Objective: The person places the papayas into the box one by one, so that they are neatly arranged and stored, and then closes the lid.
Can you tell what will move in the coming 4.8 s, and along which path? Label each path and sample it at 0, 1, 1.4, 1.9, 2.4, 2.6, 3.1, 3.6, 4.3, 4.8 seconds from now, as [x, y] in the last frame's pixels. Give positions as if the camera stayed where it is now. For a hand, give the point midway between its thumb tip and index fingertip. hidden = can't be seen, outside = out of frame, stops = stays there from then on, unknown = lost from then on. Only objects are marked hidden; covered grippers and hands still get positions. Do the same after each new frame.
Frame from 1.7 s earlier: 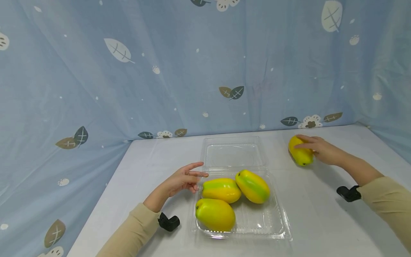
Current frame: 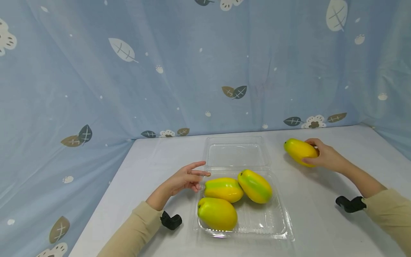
yellow-green papaya: [301, 153] [285, 165] [281, 171] [273, 181] [265, 193] [263, 197] [259, 205] [256, 215] stops
right hand: [304, 152] [290, 165] [285, 171] [276, 182] [267, 193] [265, 197] [260, 207] [257, 216] [258, 218] [262, 209]

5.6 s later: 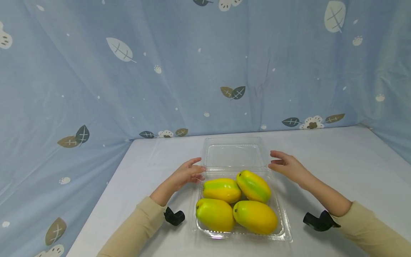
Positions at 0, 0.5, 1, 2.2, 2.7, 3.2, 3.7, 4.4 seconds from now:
clear plastic clamshell box with lid: [239, 188] [239, 188] [238, 184] [236, 174] [236, 176] [236, 189] [237, 193] [237, 194]
left hand: [202, 164] [202, 164] [201, 160] [197, 137] [189, 137] [183, 168] [186, 204] [193, 219]
right hand: [269, 159] [265, 161] [264, 157] [268, 126] [278, 127] [289, 169] [287, 210] [284, 219]

